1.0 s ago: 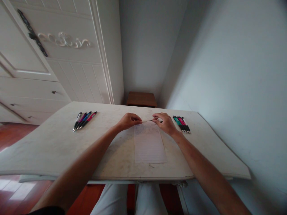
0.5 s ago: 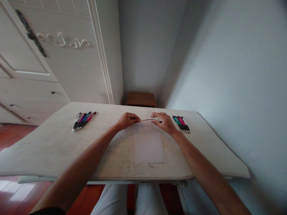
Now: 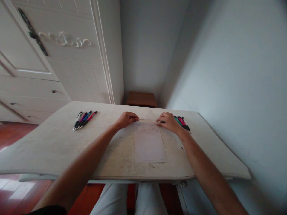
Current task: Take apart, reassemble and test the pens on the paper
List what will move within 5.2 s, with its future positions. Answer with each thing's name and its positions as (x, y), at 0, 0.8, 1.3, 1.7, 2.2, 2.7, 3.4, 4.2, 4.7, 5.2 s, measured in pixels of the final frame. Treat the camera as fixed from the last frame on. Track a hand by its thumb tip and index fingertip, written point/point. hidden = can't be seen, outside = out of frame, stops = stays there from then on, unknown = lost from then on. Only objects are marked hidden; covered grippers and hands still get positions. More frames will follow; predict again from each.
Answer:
black pen grip section: (162, 122) (162, 122) (162, 122) (162, 122) (162, 122) (162, 122) (162, 122) (160, 119) (158, 119) (151, 120)
right hand: (156, 124)/(157, 122) (155, 121)/(156, 122) (155, 121)/(155, 122) (156, 121)/(156, 122) (153, 122)/(154, 123) (152, 121)/(151, 122) (160, 113)/(158, 114) (163, 120)/(163, 120) (161, 120)/(159, 120) (154, 122)/(153, 121)

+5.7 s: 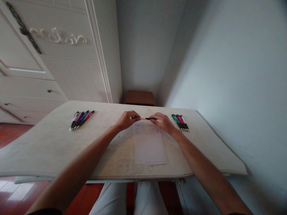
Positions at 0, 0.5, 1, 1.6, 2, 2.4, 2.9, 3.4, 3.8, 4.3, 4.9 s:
left hand: (141, 119)/(140, 119) (141, 118)/(141, 118) (142, 116)/(139, 110) (141, 116)/(139, 108) (139, 113)/(138, 117) (138, 110)/(137, 115) (141, 114)/(139, 109) (141, 117)/(139, 112) (139, 115)/(139, 116) (139, 111)/(136, 121) (138, 111)/(138, 119)

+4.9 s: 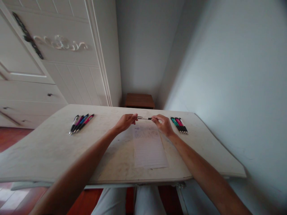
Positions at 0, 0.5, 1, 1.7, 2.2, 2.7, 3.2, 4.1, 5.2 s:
left hand: (137, 114)/(137, 122) (139, 120)/(140, 118) (140, 119)/(142, 118) (136, 114)/(138, 115) (135, 114)/(136, 118) (134, 113)/(135, 117) (135, 114)/(136, 118) (139, 119)/(138, 117) (139, 119)/(138, 119)
right hand: (152, 118)/(150, 120) (152, 119)/(150, 120) (153, 119)/(152, 124) (156, 119)/(156, 117) (157, 119)/(155, 118) (154, 120)/(153, 119) (153, 120)/(152, 120) (154, 119)/(153, 121) (155, 117)/(155, 119)

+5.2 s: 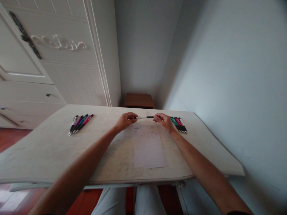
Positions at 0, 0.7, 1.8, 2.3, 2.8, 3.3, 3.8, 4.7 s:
white click pen barrel: (143, 118) (143, 117) (143, 119) (142, 118) (140, 124) (144, 125) (148, 122) (152, 126)
black pen grip section: (150, 117) (150, 117) (150, 119) (148, 120) (142, 130) (147, 134) (149, 130) (152, 137)
small silver pen tip: (155, 118) (155, 118) (154, 119) (150, 126) (145, 135) (149, 139) (149, 134) (152, 141)
left hand: (138, 119)/(138, 119) (138, 118)/(136, 116) (139, 120)/(137, 118) (138, 117)/(137, 114) (138, 115)/(137, 112) (144, 117)/(141, 115) (142, 116)/(142, 119) (142, 119)/(141, 123)
right hand: (155, 117)/(154, 119) (155, 117)/(155, 119) (154, 119)/(154, 121) (152, 121)/(152, 123) (150, 121)/(149, 124) (145, 128)/(143, 117) (148, 126)/(148, 112) (154, 116)/(155, 124)

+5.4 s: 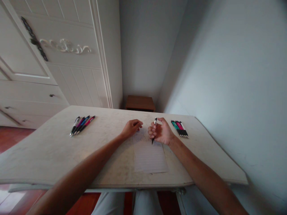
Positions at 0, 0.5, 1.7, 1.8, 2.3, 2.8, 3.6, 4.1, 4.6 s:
white click pen barrel: (154, 129) (155, 129) (155, 129) (155, 129) (156, 128) (156, 128) (156, 128) (158, 126) (160, 125)
black pen grip section: (153, 140) (153, 140) (153, 139) (153, 139) (153, 139) (153, 139) (153, 138) (153, 136) (155, 132)
small silver pen tip: (152, 144) (152, 143) (152, 143) (152, 143) (152, 143) (152, 142) (151, 142) (151, 139) (152, 135)
right hand: (156, 118)/(157, 127) (157, 118)/(159, 128) (158, 118)/(159, 127) (158, 118)/(159, 127) (158, 118)/(159, 128) (158, 118)/(159, 127) (159, 118)/(161, 127) (162, 116)/(163, 125) (165, 116)/(165, 123)

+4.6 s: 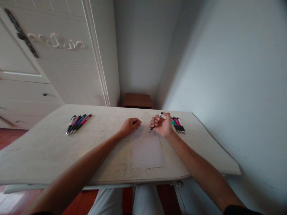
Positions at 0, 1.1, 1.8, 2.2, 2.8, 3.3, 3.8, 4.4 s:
white click pen barrel: (157, 121) (160, 121) (154, 121) (152, 125) (153, 124) (156, 124) (158, 122) (149, 126)
black pen grip section: (152, 128) (154, 126) (148, 127) (146, 128) (147, 128) (150, 130) (153, 128) (143, 128)
small silver pen tip: (149, 132) (151, 128) (145, 130) (143, 130) (144, 129) (148, 132) (151, 131) (140, 129)
right hand: (162, 112)/(162, 120) (160, 112)/(159, 114) (146, 124)/(148, 126) (144, 128)/(145, 130) (145, 126)/(145, 128) (149, 129)/(149, 131) (151, 127)/(151, 129) (141, 128)/(141, 128)

